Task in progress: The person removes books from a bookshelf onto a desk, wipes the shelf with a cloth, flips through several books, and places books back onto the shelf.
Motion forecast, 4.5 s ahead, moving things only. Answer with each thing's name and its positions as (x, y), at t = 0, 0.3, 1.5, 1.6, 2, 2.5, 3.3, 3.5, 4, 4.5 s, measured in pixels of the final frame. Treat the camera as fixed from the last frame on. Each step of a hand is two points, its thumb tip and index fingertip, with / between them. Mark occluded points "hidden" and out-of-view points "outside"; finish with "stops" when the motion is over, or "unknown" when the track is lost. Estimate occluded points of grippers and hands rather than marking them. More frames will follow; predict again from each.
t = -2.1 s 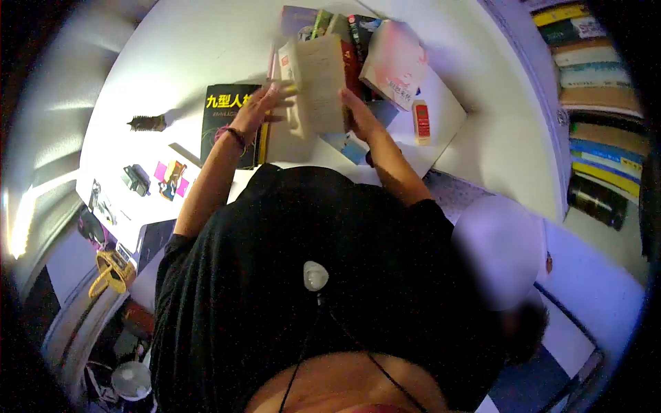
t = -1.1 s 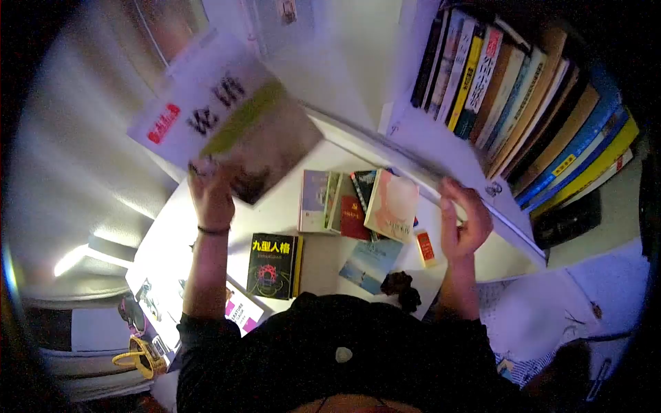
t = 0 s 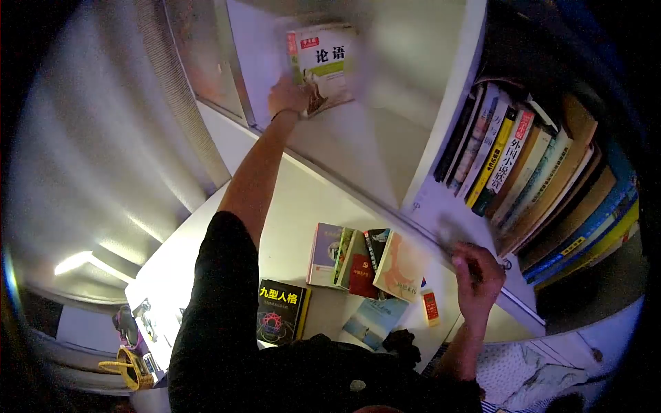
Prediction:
white and green Analects book: (324, 68) (327, 65) hidden hidden hidden hidden (296, 52) stops
pink and white portrait book: (401, 265) (401, 265) (403, 264) (403, 265) (371, 283) (243, 224) (332, 60) (331, 61) (333, 64) (314, 59)
left hand: (314, 85)/(292, 82) (314, 83)/(301, 88) (265, 294)/(270, 302) (270, 296)/(275, 303) (325, 296)/(327, 290) (237, 272)/(221, 251) (332, 77)/(310, 74) (326, 89)/(298, 83) (320, 94)/(302, 89) (302, 82)/(293, 78)
right hand: (461, 257)/(464, 246) (460, 260)/(465, 249) (416, 279)/(413, 284) (414, 281)/(412, 283) (392, 306)/(393, 295) (413, 293)/(421, 272) (453, 244)/(457, 231) (452, 245)/(454, 231) (456, 243)/(456, 230) (290, 82)/(296, 46)

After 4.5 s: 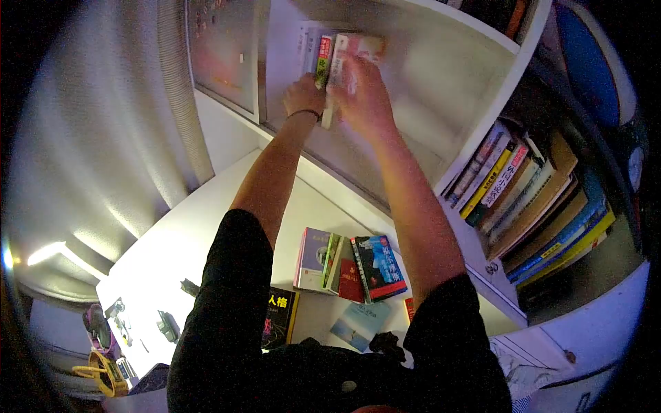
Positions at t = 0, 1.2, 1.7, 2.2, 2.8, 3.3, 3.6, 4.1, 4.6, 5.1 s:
white and green Analects book: (323, 62) (188, 149) (242, 192) (265, 215) (251, 313) (256, 316) stops
pink and white portrait book: (351, 70) (337, 70) hidden hidden hidden hidden hidden hidden hidden hidden
blue and black Sherlock Holmes book: (379, 267) (379, 267) (379, 267) (379, 267) (379, 266) (362, 264) (325, 274) (328, 292) (313, 296) (305, 301)
left hand: (323, 88)/(313, 83) (186, 185)/(177, 181) (227, 214)/(218, 200) (223, 234)/(231, 223) (231, 323)/(221, 317) (331, 299)/(328, 289) (301, 292)/(299, 280) (346, 318)/(326, 285) (272, 304)/(275, 295) (242, 318)/(244, 305)
right hand: (333, 88)/(346, 55) (318, 99)/(351, 67) (375, 183)/(379, 182) (405, 327)/(405, 325) (389, 286)/(384, 291) (366, 310)/(373, 296) (374, 305)/(360, 298) (360, 298)/(322, 290) (356, 299)/(343, 298) (370, 298)/(356, 294)

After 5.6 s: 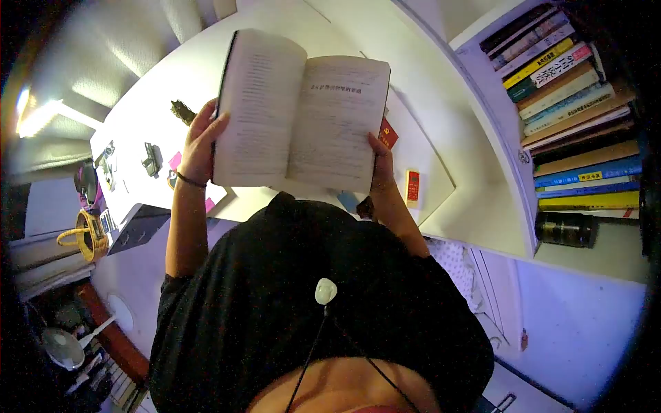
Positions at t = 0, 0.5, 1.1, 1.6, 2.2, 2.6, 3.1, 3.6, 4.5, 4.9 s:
blue and black Sherlock Holmes book: (299, 116) (306, 119) outside outside outside outside outside outside outside hidden
left hand: (224, 114)/(231, 98) (274, 152)/(273, 135) (282, 7)/outside outside outside outside outside outside outside outside
right hand: (369, 135)/(356, 131) (359, 126)/(331, 123) (448, 65)/(473, 33) (487, 70)/(486, 63) unknown

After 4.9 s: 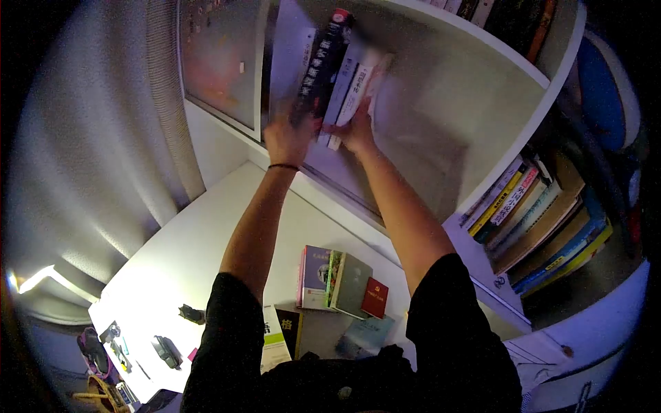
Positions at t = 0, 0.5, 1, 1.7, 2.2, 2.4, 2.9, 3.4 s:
pink and white portrait book: (362, 95) (349, 84) (353, 101) (355, 96) (346, 88) (345, 89) (351, 87) (356, 90)
blue and black Sherlock Holmes book: (323, 70) (202, 99) (267, 83) (305, 70) (305, 68) (302, 70) (302, 78) (302, 78)
pale blue-gray book: (342, 91) (322, 89) (337, 97) (341, 89) (328, 78) stops
white book with lettered spine: (306, 57) (307, 76) (329, 87) (327, 84) (315, 72) stops
left hand: (310, 114)/(296, 100) (213, 163)/(190, 163) (267, 138)/(241, 131) (307, 110)/(288, 104) (323, 125)/(308, 95) (319, 125)/(309, 97) (332, 146)/(329, 121) (340, 152)/(325, 121)
right hand: (324, 121)/(355, 94) (300, 103)/(292, 76) (317, 106)/(318, 85) (326, 117)/(361, 87) (325, 133)/(365, 87) (332, 137)/(364, 95) (334, 133)/(357, 101) (488, 279)/(490, 275)

